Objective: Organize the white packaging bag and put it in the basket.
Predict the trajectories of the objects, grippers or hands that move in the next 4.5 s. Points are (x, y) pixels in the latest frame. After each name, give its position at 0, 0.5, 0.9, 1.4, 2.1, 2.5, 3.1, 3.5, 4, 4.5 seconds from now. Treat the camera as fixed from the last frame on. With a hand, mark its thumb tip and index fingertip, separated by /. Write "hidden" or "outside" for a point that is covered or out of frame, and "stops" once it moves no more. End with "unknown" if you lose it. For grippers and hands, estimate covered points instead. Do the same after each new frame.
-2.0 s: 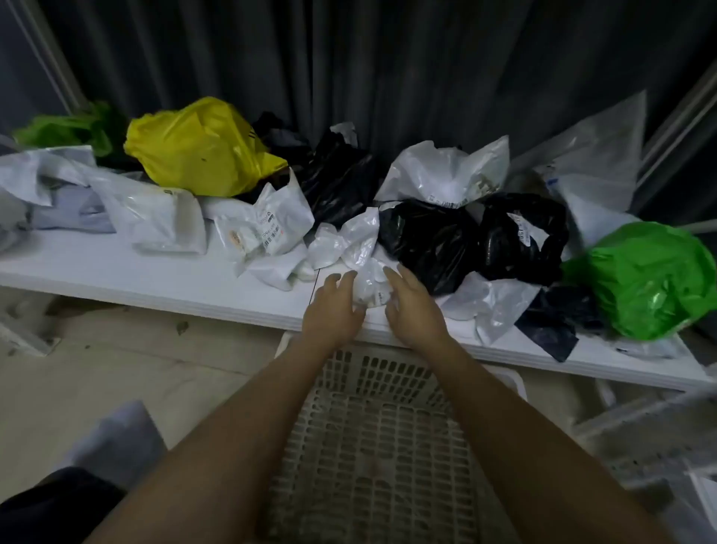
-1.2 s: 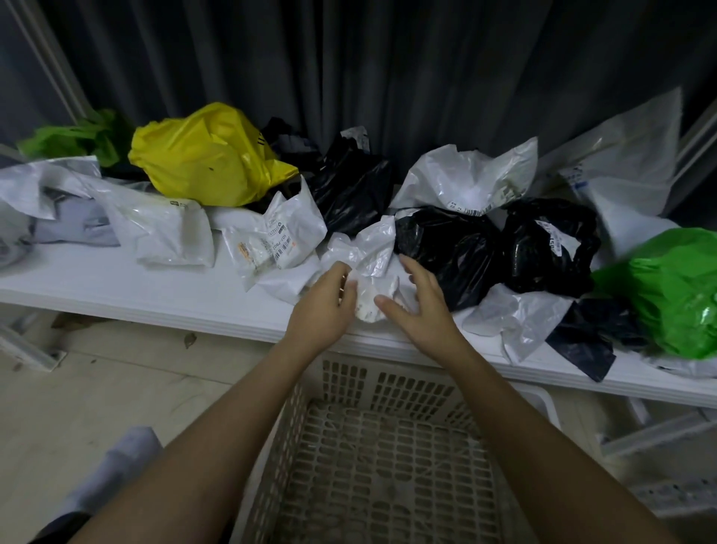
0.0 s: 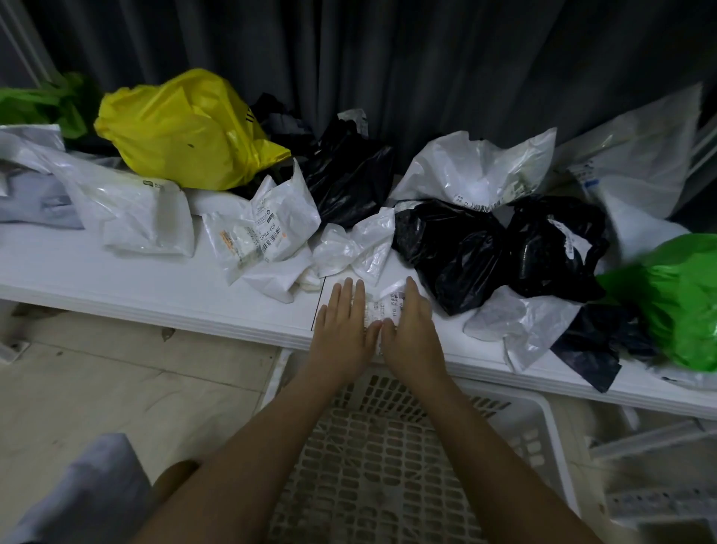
white mailer bag labeled 3021: (382, 310) (377, 313) (379, 304) (378, 304) (377, 303) (376, 302) (378, 302) (362, 316) (371, 336) (382, 366)
white mailer bag labeled 3002: (355, 245) (355, 245) (355, 245) (355, 245) (355, 245) (355, 245) (355, 245) (348, 242) (370, 206) (392, 283)
left hand: (381, 318)/(356, 280) (375, 323)/(366, 292) (376, 316)/(372, 284) (377, 306)/(365, 288) (375, 309)/(365, 280) (376, 310)/(365, 283) (374, 308)/(367, 277) (335, 293)/(343, 285) (327, 288)/(334, 277) (320, 282)/(343, 239)
right hand: (388, 315)/(408, 275) (385, 324)/(387, 289) (386, 311)/(386, 281) (384, 310)/(385, 281) (383, 311)/(387, 283) (381, 311)/(385, 286) (380, 300)/(381, 264) (370, 253)/(361, 232) (402, 206)/(389, 186) (429, 265)/(407, 250)

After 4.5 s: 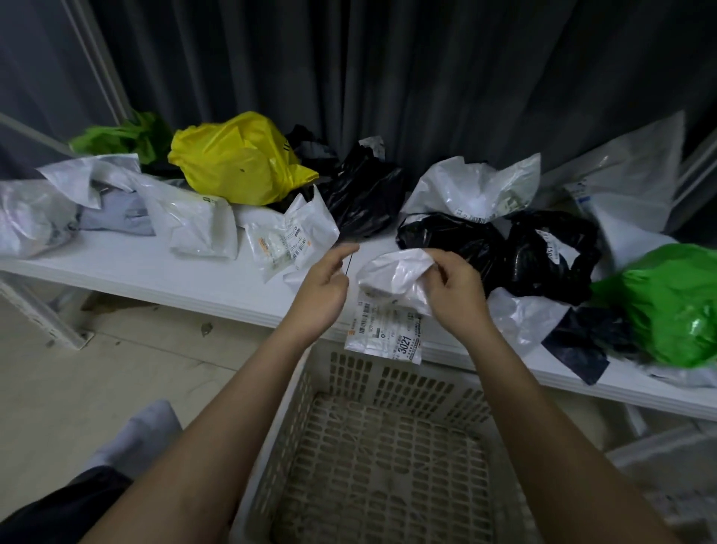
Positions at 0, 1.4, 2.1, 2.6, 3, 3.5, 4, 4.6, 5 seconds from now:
white mailer bag labeled 3002: (398, 278) (383, 292) (371, 317) (371, 322) (372, 324) (387, 321) (379, 300) stops
left hand: (340, 275)/(359, 242) (365, 310)/(371, 270) (372, 317)/(364, 290) (360, 324)/(357, 297) (357, 333)/(358, 299) (361, 326)/(352, 294) (394, 313)/(387, 280) (391, 301)/(389, 279) (388, 302)/(383, 281)
right hand: (427, 264)/(410, 252) (417, 306)/(407, 267) (374, 291)/(369, 278) (366, 310)/(365, 298) (368, 318)/(367, 297) (410, 323)/(424, 306) (388, 302)/(382, 288) (392, 310)/(395, 283) (391, 306)/(397, 286)

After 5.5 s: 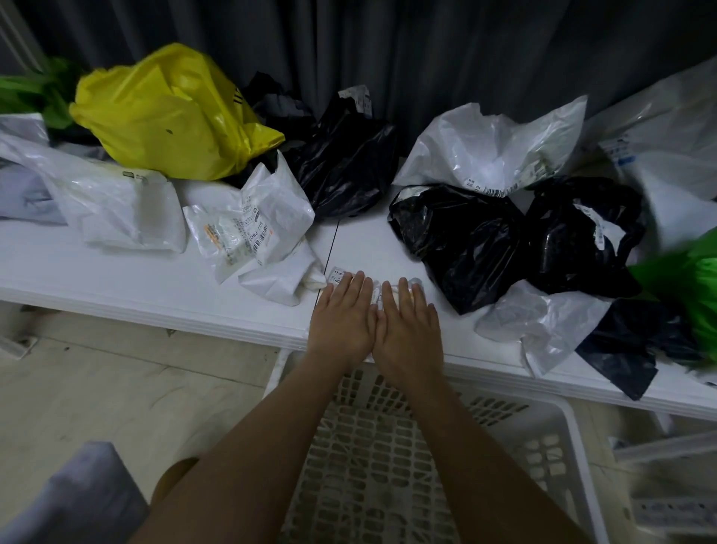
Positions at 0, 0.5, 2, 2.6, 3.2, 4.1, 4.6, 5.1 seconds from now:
white mailer bag labeled 3002: (374, 301) (378, 324) (373, 283) (365, 280) (372, 281) (365, 322) (369, 302) (370, 297)
left hand: (376, 302)/(370, 273) (343, 322)/(341, 297) (371, 299)/(360, 268) (369, 281)/(356, 261) (367, 280)/(360, 255) (330, 293)/(336, 290) (366, 334)/(361, 323) (373, 310)/(369, 277)
right hand: (381, 311)/(386, 278) (404, 332)/(430, 304) (375, 303)/(385, 273) (371, 284)/(373, 255) (371, 285)/(375, 258) (390, 316)/(377, 305) (407, 308)/(392, 296) (374, 309)/(377, 278)

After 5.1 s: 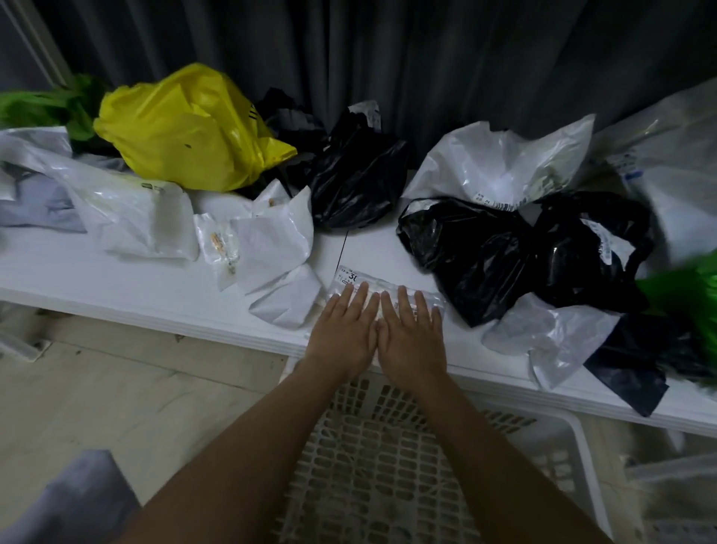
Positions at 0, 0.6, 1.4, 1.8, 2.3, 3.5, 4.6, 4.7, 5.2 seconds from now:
white mailer bag labeled 3002: (379, 307) (378, 327) (384, 355) (384, 355) hidden hidden hidden hidden hidden
small white mailer bag: (287, 298) (282, 306) (364, 295) (387, 311) (386, 309) (381, 305) (382, 316) (380, 317) (369, 328)
white mailer bag labeled 2005: (274, 239) (274, 239) (274, 239) (274, 239) (274, 239) (274, 239) (274, 239) (274, 239) (285, 283)
left hand: (381, 320)/(376, 287) (262, 338)/(270, 310) (355, 282)/(355, 276) (383, 297)/(373, 265) (387, 302)/(374, 271) (376, 306)/(375, 278) (381, 343)/(366, 291) (377, 339)/(370, 295) (276, 284)/(256, 257)
right hand: (382, 319)/(384, 288) (347, 335)/(342, 312) (394, 269)/(397, 288) (407, 291)/(406, 310) (392, 307)/(391, 283) (387, 310)/(393, 287) (377, 327)/(392, 291) (382, 335)/(384, 297) (359, 329)/(359, 289)

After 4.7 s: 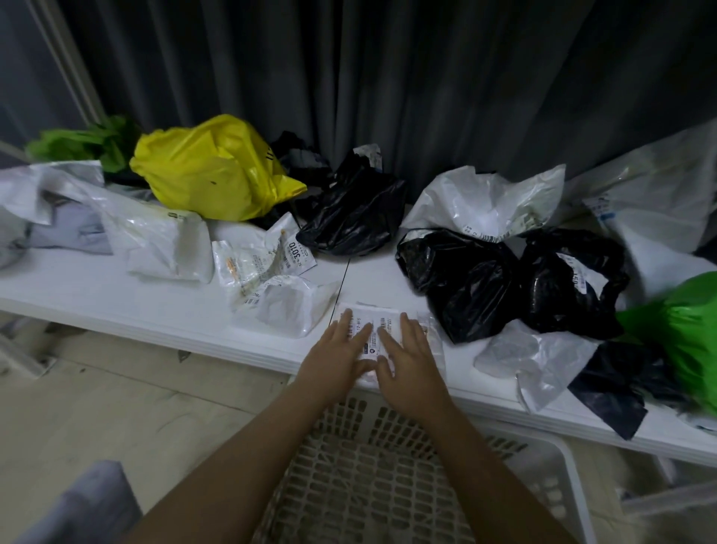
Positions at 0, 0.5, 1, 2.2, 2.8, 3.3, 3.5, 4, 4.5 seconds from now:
small white mailer bag: (378, 338) (368, 347) (361, 380) (361, 380) (361, 380) hidden hidden hidden hidden
white mailer bag labeled 2005: (285, 305) (295, 303) (339, 297) (379, 322) (382, 334) (369, 336) (369, 337) (366, 339) (375, 332)
left hand: (374, 360)/(369, 318) (284, 305)/(267, 280) (296, 292)/(297, 294) (359, 301)/(336, 266) (357, 309)/(345, 283) (354, 316)/(338, 293) (348, 325)/(332, 294) (344, 334)/(331, 302) (374, 318)/(369, 292)
right hand: (380, 355)/(382, 321) (358, 349)/(359, 312) (352, 304)/(379, 266) (403, 327)/(405, 303) (419, 296)/(414, 309) (363, 330)/(364, 300) (364, 328)/(368, 295) (355, 338)/(346, 303) (377, 319)/(376, 290)

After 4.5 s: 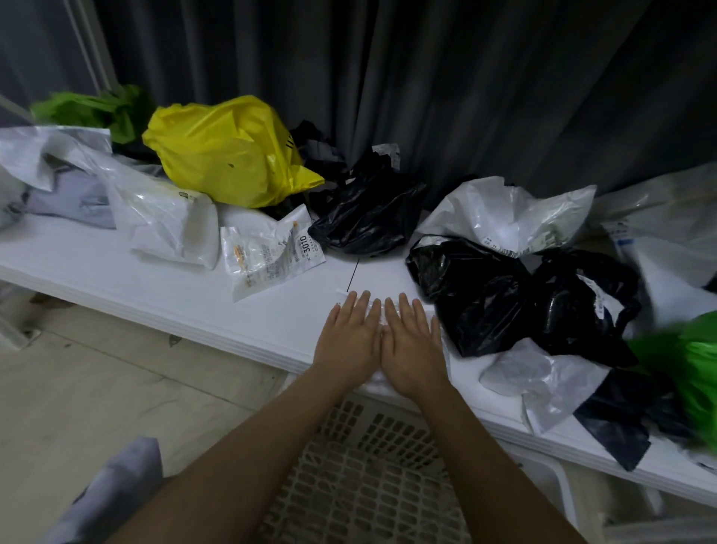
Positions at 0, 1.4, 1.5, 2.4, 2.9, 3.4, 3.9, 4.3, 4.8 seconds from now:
white mailer bag labeled 2005: (382, 337) (381, 342) (381, 342) (379, 339) (340, 332) (346, 331) (356, 337) (355, 340) (334, 330)
left hand: (385, 323)/(380, 295) (382, 330)/(376, 301) (381, 331)/(376, 300) (374, 329)/(373, 301) (316, 314)/(277, 278) (323, 315)/(314, 283) (351, 324)/(352, 291) (356, 321)/(352, 295) (271, 278)/(207, 245)
right hand: (388, 325)/(388, 294) (388, 334)/(391, 303) (387, 334)/(390, 304) (386, 336)/(388, 311) (346, 348)/(382, 313) (367, 327)/(377, 288) (363, 329)/(367, 297) (362, 328)/(364, 299) (350, 321)/(357, 298)

